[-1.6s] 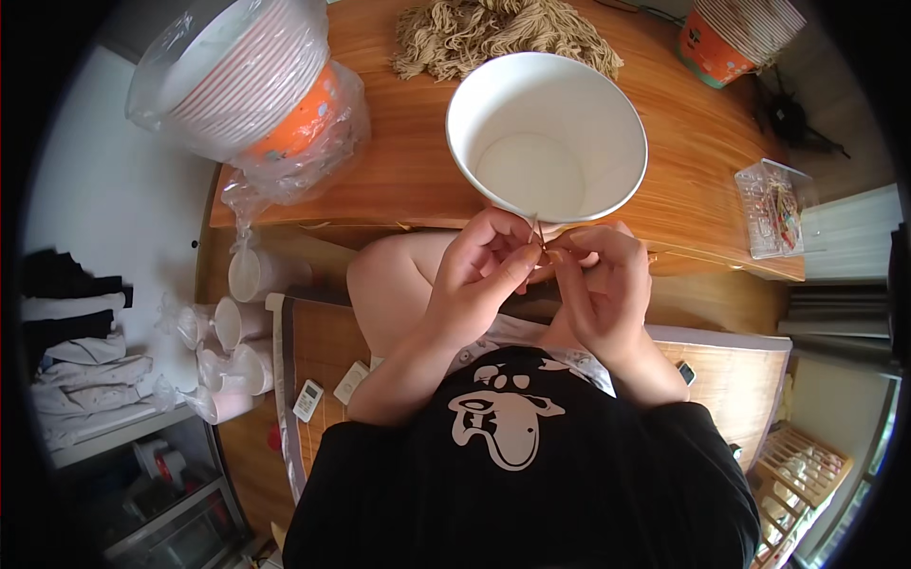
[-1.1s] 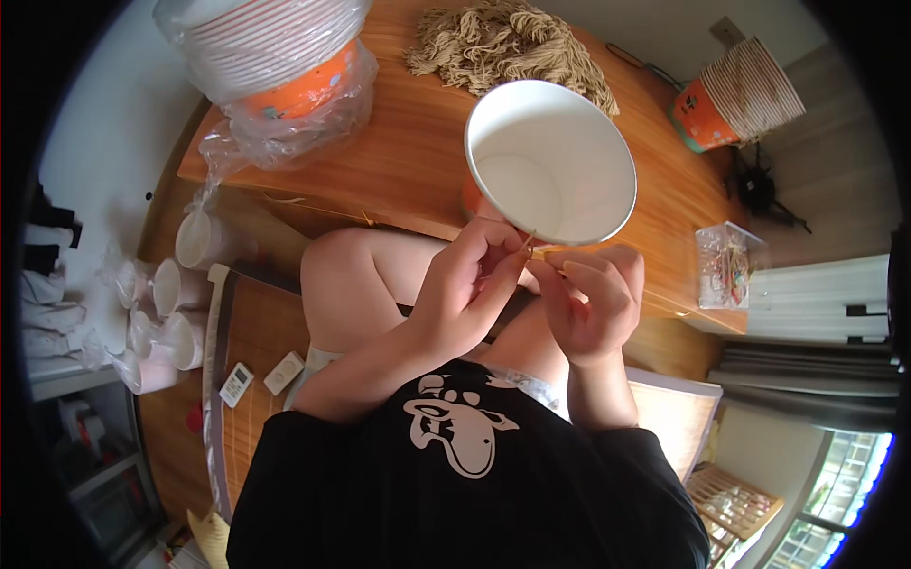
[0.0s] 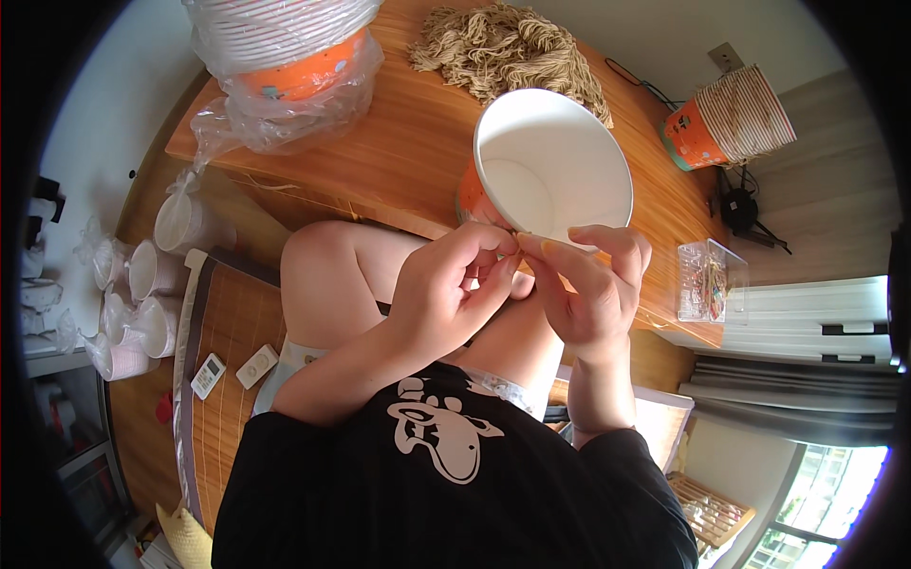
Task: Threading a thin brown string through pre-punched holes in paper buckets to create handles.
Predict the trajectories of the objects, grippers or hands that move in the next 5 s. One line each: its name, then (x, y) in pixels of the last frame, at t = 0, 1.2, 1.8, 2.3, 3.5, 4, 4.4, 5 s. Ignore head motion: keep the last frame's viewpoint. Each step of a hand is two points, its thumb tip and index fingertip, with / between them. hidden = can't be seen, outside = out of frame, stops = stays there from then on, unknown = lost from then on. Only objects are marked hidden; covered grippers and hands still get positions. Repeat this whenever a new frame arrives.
thin brown string: (517, 239) (521, 245) (524, 247) (530, 253) (536, 270) (558, 257) (552, 264) (549, 264)
left hand: (510, 265)/(509, 254) (508, 261)/(507, 252) (512, 263)/(515, 252) (504, 262)/(513, 246) (519, 250)/(534, 238) (520, 253)/(541, 246) stops
right hand: (533, 256)/(545, 241) (528, 256)/(558, 246) (530, 254)/(565, 249) (545, 266)/(562, 264) (532, 287)/(591, 263) (554, 283)/(609, 267) (556, 277)/(588, 279) (553, 276)/(584, 275)

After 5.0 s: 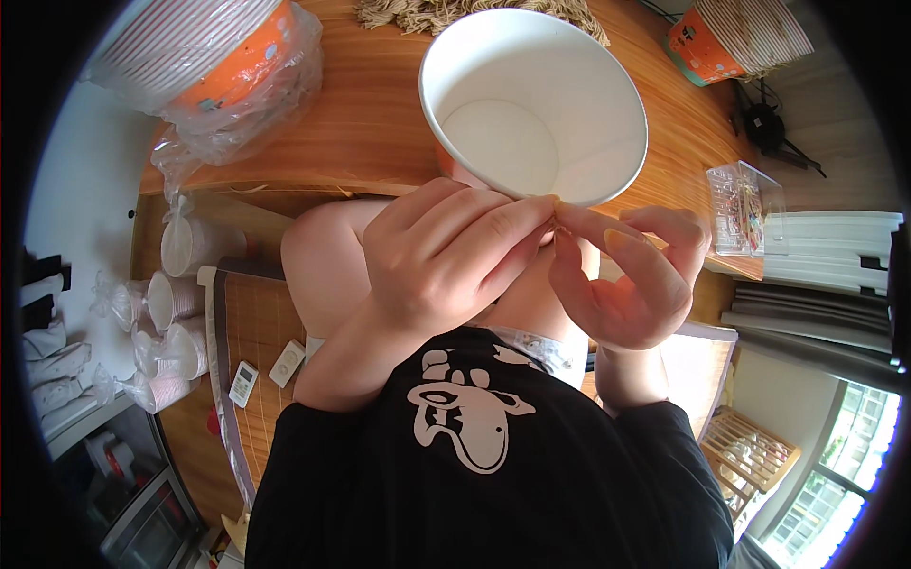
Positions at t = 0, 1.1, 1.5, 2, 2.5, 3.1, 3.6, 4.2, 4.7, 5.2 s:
orange paper bucket: (531, 110) (531, 109) (532, 105) (532, 100) (536, 92) (542, 92) (543, 90) (576, 211) (549, 253) (620, 185)
thin brown string: (554, 218) (565, 213) (552, 224) (557, 226) (553, 238) (548, 257) (552, 263) (556, 196) (588, 184) (652, 154)
left hand: (518, 214)/(540, 204) (520, 215)/(544, 205) (516, 215)/(536, 195) (527, 208)/(537, 191) (518, 196)/(536, 177) (521, 213)/(553, 203) (534, 205)/(541, 185) (489, 264)/(444, 223) (342, 139)/(419, 105) (524, 306)/(447, 115)
right hand: (563, 230)/(598, 229) (551, 233)/(590, 205) (572, 234)/(595, 255) (524, 255)/(574, 221) (551, 259)/(610, 212) (551, 319)/(585, 270) (565, 329)/(597, 282) (684, 146)/(679, 127) (649, 288)/(660, 231) (666, 269)/(684, 245)

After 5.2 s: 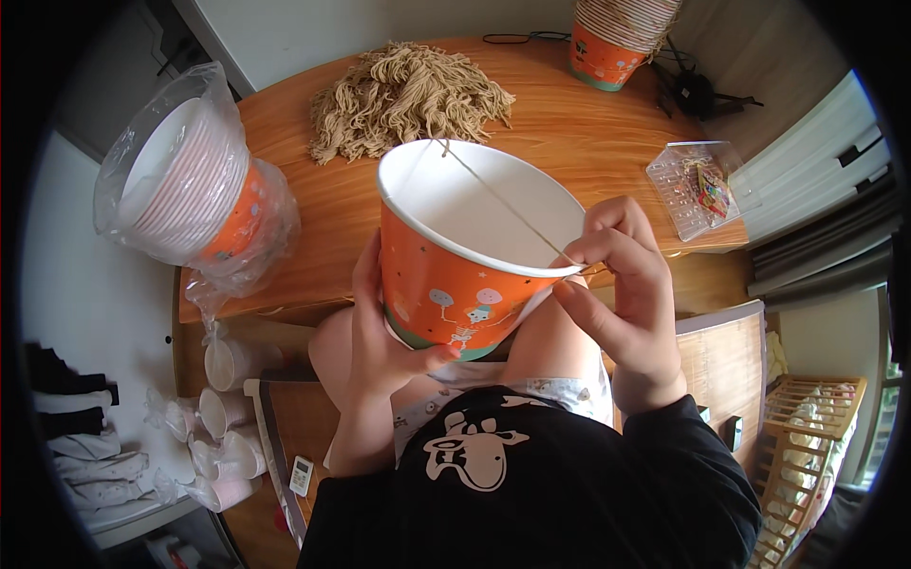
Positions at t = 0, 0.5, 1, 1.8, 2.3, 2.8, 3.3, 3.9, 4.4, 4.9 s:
orange paper bucket: (477, 249) (480, 247) (492, 284) (618, 190) (644, 205) (497, 204) (449, 191) stops
thin brown string: (510, 208) (503, 213) (516, 244) (626, 115) (647, 151) (564, 196) (491, 209) (481, 205) (487, 218) (488, 219)
left hand: (464, 354)/(380, 232) (447, 359)/(370, 232) (434, 360)/(408, 250) (576, 281)/(518, 173) (600, 288)/(557, 191) (483, 295)/(409, 210) (432, 306)/(391, 266) (495, 309)/(509, 304) (492, 309)/(514, 318) (507, 341)/(509, 352)
right hand: (559, 289)/(566, 265) (563, 305)/(548, 285) (556, 325)/(557, 314) (705, 182)/(706, 176) (721, 192)/(718, 174) (664, 306)/(652, 295) (541, 344)/(537, 329) (525, 325)/(525, 316) (517, 341)/(525, 308) (514, 319)/(500, 303)

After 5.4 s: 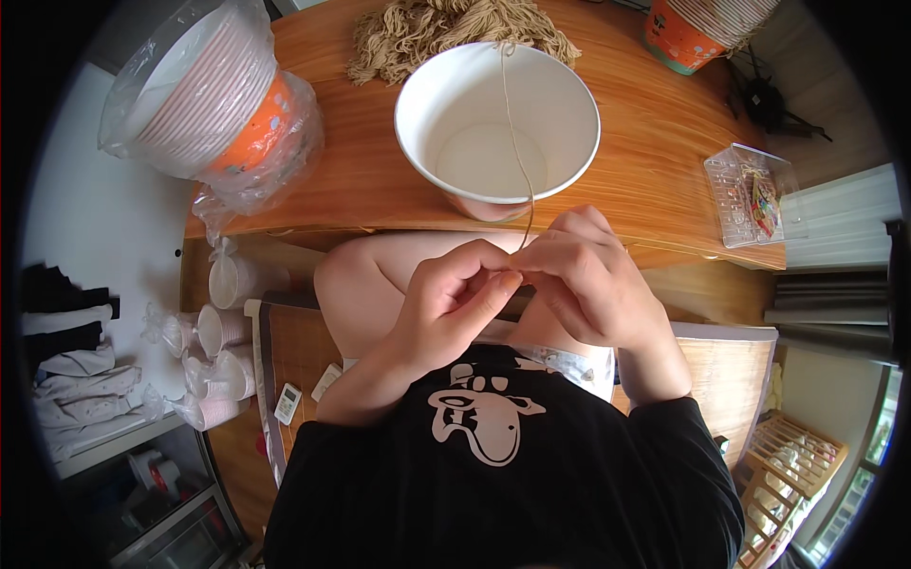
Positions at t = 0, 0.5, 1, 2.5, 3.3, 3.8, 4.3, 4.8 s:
thin brown string: (520, 164) (517, 139) (515, 141) (512, 130) (533, 143) (534, 147) (522, 144) (509, 144)
left hand: (511, 276)/(512, 282) (478, 231)/(465, 241) (483, 215)/(468, 226) (475, 212)/(490, 204) (483, 225)/(487, 210) (487, 232)/(487, 220) (494, 235)/(493, 214) (489, 225)/(492, 209)
right hand: (531, 275)/(518, 260) (547, 219)/(533, 183) (533, 226)/(518, 200) (511, 240)/(494, 212) (513, 270)/(508, 248) (520, 231)/(536, 206) (530, 241)/(543, 222) (531, 223)/(534, 209)

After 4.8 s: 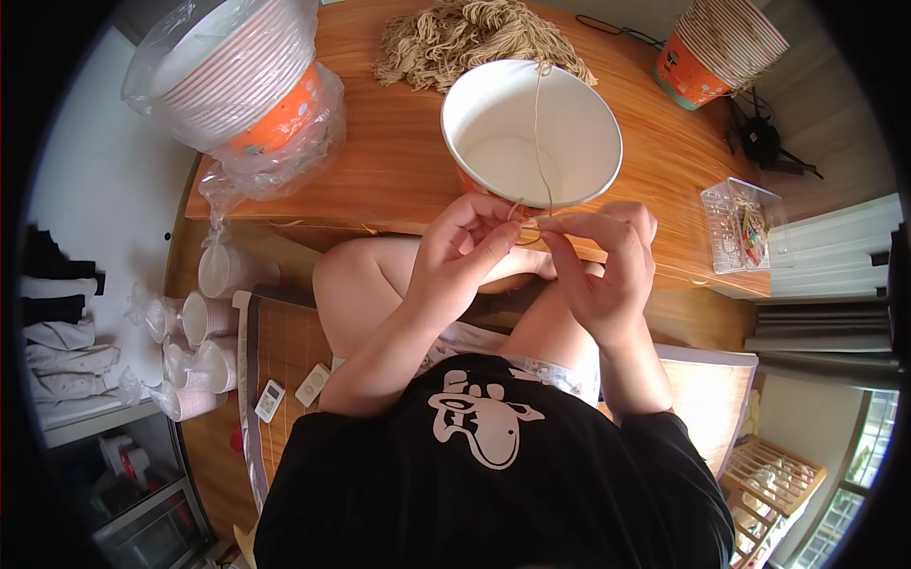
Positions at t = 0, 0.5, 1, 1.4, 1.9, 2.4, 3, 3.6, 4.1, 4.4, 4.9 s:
thin brown string: (539, 159) (532, 124) (527, 141) (531, 142) (527, 145) (530, 148) (531, 152) (523, 159) (532, 171) stops
left hand: (513, 233)/(516, 219) (499, 226)/(491, 216) (501, 227)/(493, 218) (495, 223)/(489, 211) (506, 233)/(500, 223) (505, 233)/(505, 225) (505, 230)/(506, 222) (519, 221)/(530, 201) (531, 231)/(531, 218) (530, 226)/(531, 217) (510, 231)/(512, 225)
right hand: (551, 235)/(560, 221) (505, 210)/(502, 186) (518, 219)/(514, 203) (522, 222)/(526, 203) (523, 216)/(534, 198) (530, 219)/(536, 202) (528, 228)/(544, 206) (527, 239)/(557, 229) (533, 276)/(590, 272) (542, 279)/(596, 258) (552, 241)/(562, 238)

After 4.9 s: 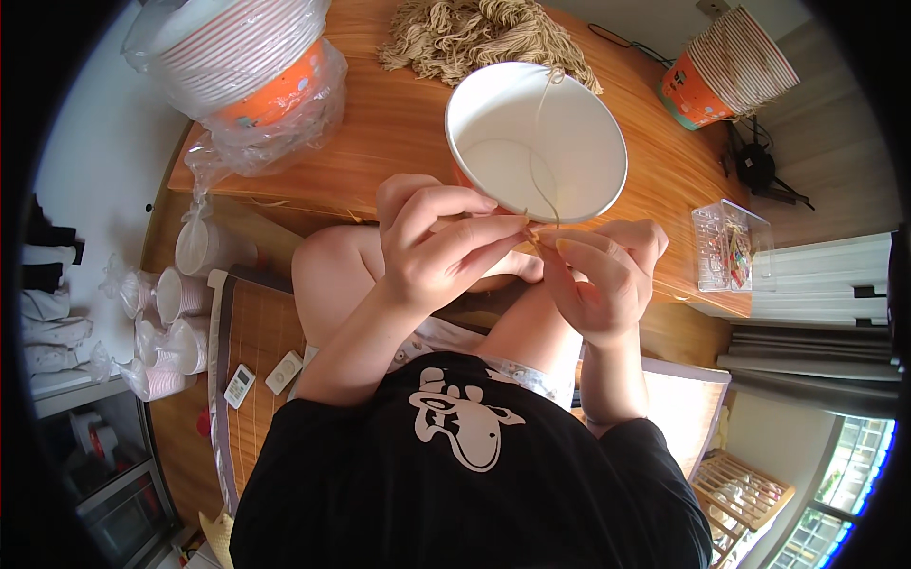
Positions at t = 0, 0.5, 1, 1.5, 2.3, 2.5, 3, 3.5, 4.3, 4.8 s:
orange paper bucket: (535, 144) (538, 145) (535, 139) (519, 139) hidden (799, 35) (760, 31) (765, 40) stops
thin brown string: (534, 174) (545, 176) (603, 136) (586, 180) hidden hidden hidden hidden hidden hidden
left hand: (508, 230)/(513, 224) (518, 236)/(524, 238) (515, 240)/(490, 225) (481, 230)/(486, 233) (347, 319)/(321, 289) (346, 318)/(319, 289) (344, 317)/(320, 289) (341, 315)/(317, 289) (230, 25)/(229, 26) (218, 4)/(213, 15)
right hand: (552, 245)/(567, 244) (559, 264)/(578, 264) (607, 229)/(611, 216) (594, 189)/(598, 177) unknown

